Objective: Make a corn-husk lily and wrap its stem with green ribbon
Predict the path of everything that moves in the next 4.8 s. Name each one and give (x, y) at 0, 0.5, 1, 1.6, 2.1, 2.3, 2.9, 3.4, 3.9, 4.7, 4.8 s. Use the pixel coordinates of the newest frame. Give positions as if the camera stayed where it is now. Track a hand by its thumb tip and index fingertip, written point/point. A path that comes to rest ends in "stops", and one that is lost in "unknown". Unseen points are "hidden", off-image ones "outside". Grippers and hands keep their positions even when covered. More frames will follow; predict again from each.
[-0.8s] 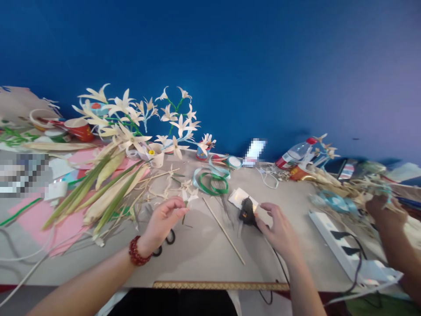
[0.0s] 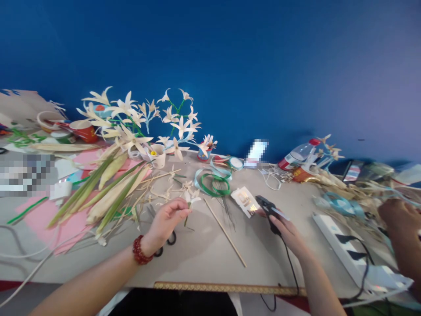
black hot glue gun: (271, 212) (250, 228) (213, 225) (210, 225) (209, 226) (210, 225) (257, 212) (253, 215) stops
small corn-husk lily on a short stem: (190, 202) (190, 202) (190, 206) (190, 206) (189, 206) (190, 205) (178, 194) (182, 197) (186, 198) (187, 202) (188, 202)
left hand: (190, 209)/(187, 214) (191, 208)/(187, 213) (191, 210)/(187, 214) (191, 210)/(187, 214) (190, 209)/(187, 213) (190, 210)/(187, 214) (177, 198)/(175, 201) (183, 203)/(180, 208) (186, 205)/(183, 210) stops
right hand: (270, 215)/(262, 211) (252, 236)/(237, 231) (211, 234)/(208, 231) (209, 233)/(208, 232) (209, 234)/(208, 232) (210, 232)/(211, 230) (260, 220)/(261, 211) (212, 201)/(210, 202) (199, 197)/(195, 197) (196, 206)/(199, 206) (197, 206)/(197, 207)

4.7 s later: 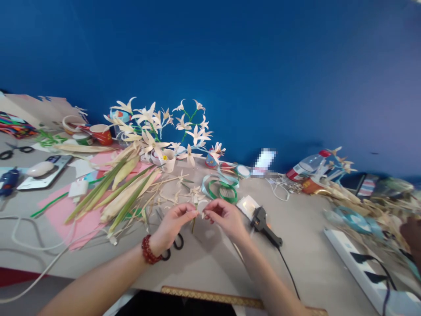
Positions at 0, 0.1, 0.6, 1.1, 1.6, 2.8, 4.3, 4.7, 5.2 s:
small corn-husk lily on a short stem: (197, 206) (198, 207) (198, 208) (199, 211) (199, 212) (199, 211) (201, 214) stops
left hand: (197, 211)/(195, 216) (197, 212)/(195, 216) (197, 213)/(196, 216) (199, 214)/(198, 219) (199, 217)/(197, 219) (199, 217)/(196, 219) (200, 220)/(198, 225) stops
right hand: (206, 211)/(208, 212) (207, 211)/(206, 212) (205, 213)/(209, 208) (213, 213)/(212, 214) (207, 210)/(205, 211) (211, 217)/(208, 219) (207, 220)/(205, 219) (207, 219)/(205, 217) (208, 229)/(206, 227)

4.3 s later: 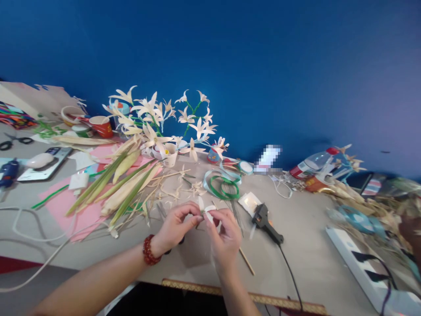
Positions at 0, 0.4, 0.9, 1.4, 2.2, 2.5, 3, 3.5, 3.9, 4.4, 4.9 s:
black hot glue gun: (264, 222) (264, 222) (264, 222) (264, 222) (266, 223) (265, 222) (266, 221) (283, 219) (280, 229) (222, 228) (220, 227)
small corn-husk lily on a short stem: (203, 211) (203, 211) (202, 212) (201, 207) (193, 196) (192, 194) (194, 197) (196, 198) (199, 200) (199, 205) (199, 205)
left hand: (202, 216)/(199, 221) (202, 216)/(199, 223) (201, 217)/(200, 221) (200, 214)/(195, 216) (191, 203)/(188, 204) (190, 201)/(187, 202) (194, 206)/(191, 207) (196, 206)/(192, 208) (200, 208)/(194, 210) stops
right hand: (209, 217)/(207, 215) (209, 216)/(207, 214) (209, 226)/(208, 223) (213, 225)/(210, 219) (268, 229)/(270, 218) (266, 229)/(268, 218) (267, 230)/(268, 223) (282, 227)/(281, 217) (265, 233)/(260, 230) (219, 235)/(219, 233) (218, 233)/(218, 232)

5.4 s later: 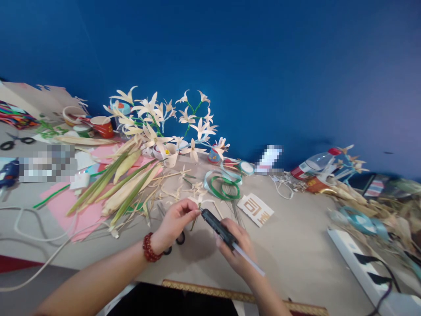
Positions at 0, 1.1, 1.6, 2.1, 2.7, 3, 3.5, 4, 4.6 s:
black hot glue gun: (220, 229) (257, 222) stops
small corn-husk lily on a short stem: (199, 206) (192, 194) (192, 193) (193, 195) (198, 202) (197, 202) (199, 205) stops
corn-husk petal: hidden hidden hidden hidden (204, 209) (203, 210) (213, 211) (209, 207) (210, 208)
left hand: (201, 210)/(196, 213) (192, 202)/(188, 204) (193, 201)/(189, 204) (194, 202)/(190, 205) (198, 207)/(195, 208) (198, 208)/(195, 209) (201, 210)/(198, 213) (201, 212)/(199, 215) (201, 213)/(199, 216)
right hand: (218, 235)/(219, 235) (264, 233)/(262, 222) (214, 196)/(211, 194) (210, 196)/(209, 197) (205, 211)/(203, 212) (205, 210)/(206, 208) (215, 210)/(215, 211) (207, 207)/(206, 208) (206, 207)/(206, 207)

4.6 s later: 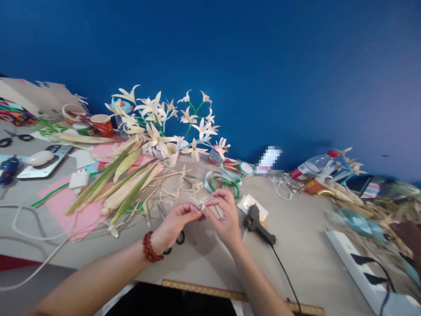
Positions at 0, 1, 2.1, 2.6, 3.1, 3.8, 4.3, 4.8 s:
black hot glue gun: (257, 223) (257, 223) (257, 223) (257, 223) (257, 223) (257, 223) (257, 223) (278, 219)
corn-husk petal: (210, 208) (209, 213) (208, 216) (208, 217) hidden hidden hidden hidden
right hand: (207, 207)/(207, 208) (208, 213)/(209, 214) (207, 213)/(208, 216) (208, 214)/(209, 216) (208, 218)/(208, 219) (254, 212)/(251, 211) (260, 232)/(260, 221) (274, 222)/(268, 219)

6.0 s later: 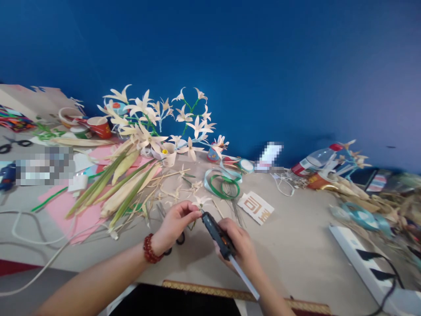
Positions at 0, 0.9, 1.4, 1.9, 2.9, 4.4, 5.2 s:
black hot glue gun: (218, 235) (218, 235) (218, 233) (261, 218) stops
small corn-husk lily on a short stem: (201, 205) (200, 205) (200, 205) (195, 197) (193, 195) (198, 206) (198, 205)
corn-husk petal: hidden hidden hidden hidden (205, 195) (208, 206) (206, 206)
left hand: (202, 212)/(196, 212) (202, 212)/(196, 212) (202, 212)/(196, 212) (196, 205)/(193, 208) (194, 202)/(191, 204) (199, 208)/(197, 212) (199, 209)/(197, 213)
right hand: (220, 242)/(218, 235) (220, 239)/(220, 238) (220, 239)/(220, 237) (260, 223)/(261, 217) (205, 199)/(206, 198) (205, 204)/(203, 207) (203, 202)/(200, 204)

